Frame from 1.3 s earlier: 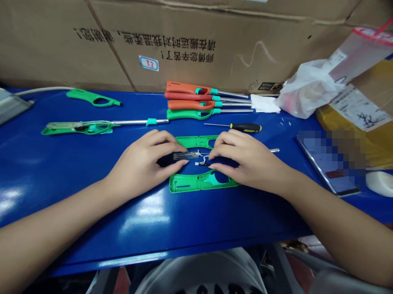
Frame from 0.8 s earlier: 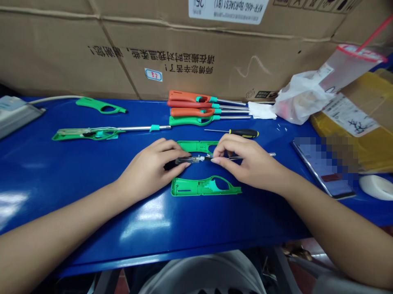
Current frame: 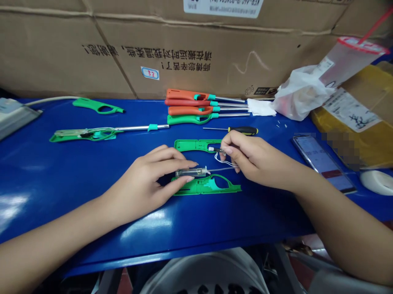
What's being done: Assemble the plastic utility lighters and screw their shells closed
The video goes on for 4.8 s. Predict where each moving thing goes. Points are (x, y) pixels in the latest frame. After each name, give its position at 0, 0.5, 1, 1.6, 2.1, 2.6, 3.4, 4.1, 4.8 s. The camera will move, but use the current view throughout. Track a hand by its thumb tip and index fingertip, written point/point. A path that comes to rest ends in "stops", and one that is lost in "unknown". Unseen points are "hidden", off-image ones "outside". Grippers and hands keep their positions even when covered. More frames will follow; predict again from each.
green lighter shell half (base): (205, 187) (206, 187) (205, 185) (205, 183) (203, 183) (203, 180) (201, 180) stops
lighter mechanism with clear gas tank, wired igniter and metal tube: (201, 172) (201, 181) (197, 189) (195, 185) (195, 185) (194, 183) (193, 183) (196, 182) (199, 182)
left hand: (191, 176)/(200, 166) (189, 187)/(206, 185) (186, 192)/(202, 190) (189, 189)/(198, 187) (189, 190)/(194, 187) (190, 187)/(196, 183) (192, 184)/(197, 184) (196, 181)/(201, 176) (196, 184)/(202, 180)
right hand: (223, 149)/(226, 157) (222, 159)/(225, 167) (218, 169)/(223, 175) (215, 164)/(218, 170) (212, 161)/(216, 165) (213, 159)/(217, 164) (211, 159)/(215, 164) (211, 170)/(205, 172) (211, 185)/(208, 177)

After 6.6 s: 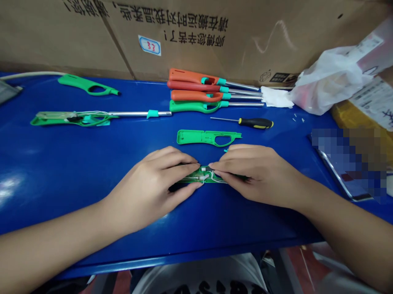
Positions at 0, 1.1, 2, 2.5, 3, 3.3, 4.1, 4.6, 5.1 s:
lighter mechanism with clear gas tank, wired igniter and metal tube: (200, 177) (204, 177) (203, 180) (202, 180) (202, 181) (206, 184) (214, 177) (212, 175) (208, 175)
teal plastic trigger: (225, 150) (234, 153) (220, 173) (217, 173) (217, 175) (219, 177) (216, 172) (214, 171) (212, 171)
left hand: (199, 183)/(203, 172) (197, 186)/(208, 173) (199, 183)/(213, 172) (200, 184)/(215, 173) (198, 184)/(215, 171) (196, 184)/(220, 175) (190, 182)/(213, 174) (189, 177)/(214, 170) (189, 176)/(214, 170)
right hand: (218, 172)/(212, 177) (242, 156)/(239, 146) (226, 176)/(229, 175) (230, 176)/(232, 187) (230, 178)/(237, 187) (233, 179)/(240, 192) (247, 170)/(250, 180) (256, 182)/(250, 191) (237, 172)/(239, 174)

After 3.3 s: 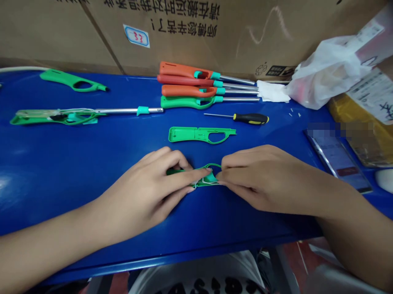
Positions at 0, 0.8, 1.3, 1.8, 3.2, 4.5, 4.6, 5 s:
green lighter shell half (base): (198, 180) (198, 172) (196, 169) (192, 169) (192, 171) (198, 163) stops
lighter mechanism with clear gas tank, wired igniter and metal tube: (198, 183) (207, 176) (204, 174) (201, 174) (193, 173) (196, 165) stops
teal plastic trigger: (211, 176) (208, 171) (206, 169) (204, 170) (209, 166) (210, 159) stops
left hand: (187, 184)/(212, 173) (181, 182)/(206, 172) (180, 177)/(206, 169) (179, 176)/(206, 169) (184, 179)/(189, 178) (193, 185)/(209, 169) (192, 184)/(208, 169) (193, 184)/(213, 169)
right hand: (226, 178)/(234, 191) (241, 168)/(244, 178) (250, 180)/(244, 189) (230, 170)/(233, 172) (226, 169)/(227, 171) (227, 165)/(228, 164) (227, 166)/(227, 164) (225, 157)/(228, 162)

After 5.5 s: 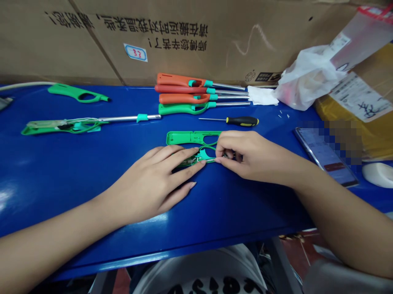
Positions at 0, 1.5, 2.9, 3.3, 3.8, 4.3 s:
left hand: (191, 182)/(206, 164) (189, 178)/(201, 163) (188, 181)/(202, 162) (180, 168)/(187, 157) (182, 169)/(186, 162) (178, 169)/(185, 162)
right hand: (218, 157)/(222, 161) (217, 154)/(217, 155) (210, 152)/(212, 154) (227, 153)/(232, 151) (226, 156)/(231, 154) (222, 157)/(231, 154)

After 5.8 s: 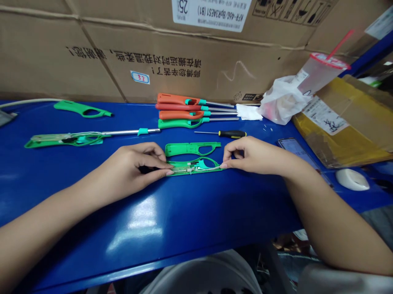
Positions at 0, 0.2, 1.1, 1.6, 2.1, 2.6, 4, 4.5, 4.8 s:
green lighter shell half (cover): (192, 149) (192, 149) (192, 149) (192, 148) (188, 145) (192, 157) (192, 166) stops
left hand: (172, 172)/(174, 172) (172, 172)/(174, 171) (173, 173)/(178, 175) (167, 155)/(173, 140) (167, 148)/(170, 138) (175, 167)/(179, 153) (177, 175)/(184, 163) (178, 177)/(182, 165) (178, 177)/(182, 165)
right hand: (221, 167)/(228, 167) (221, 167)/(227, 167) (221, 166)/(225, 166) (219, 148)/(217, 144) (217, 144)/(221, 143) (223, 160)/(221, 157) (226, 169)/(228, 170) (224, 167)/(232, 173) (224, 168)/(230, 175)

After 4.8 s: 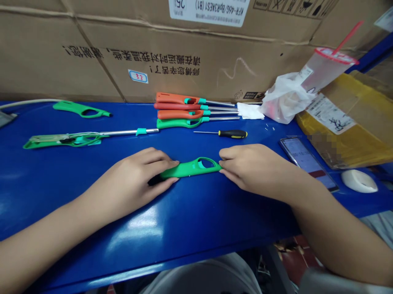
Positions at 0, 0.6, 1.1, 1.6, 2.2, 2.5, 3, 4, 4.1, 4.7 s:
green lighter shell half (base): (190, 174) (188, 175) (182, 175) (184, 170) (187, 178) (186, 167) (185, 162) (174, 156) (174, 162) (169, 156)
green lighter shell half (cover): (190, 167) (188, 172) (182, 170) (184, 166) (187, 174) (186, 163) (186, 158) (175, 153) (174, 158) (169, 151)
left hand: (176, 179)/(180, 167) (176, 182)/(179, 177) (183, 174)/(181, 179) (180, 178)/(187, 163) (184, 185)/(193, 175) (180, 175)/(184, 160) (170, 168)/(178, 156) (165, 163)/(170, 151) (166, 165)/(173, 152) (167, 161)/(164, 156)
right hand: (224, 169)/(231, 176) (214, 170)/(221, 171) (208, 167)/(201, 161) (202, 174)/(190, 159) (194, 181)/(193, 175) (207, 171)/(204, 168) (214, 163)/(210, 161) (239, 150)/(236, 152) (236, 151)/(234, 156) (224, 156)/(226, 158)

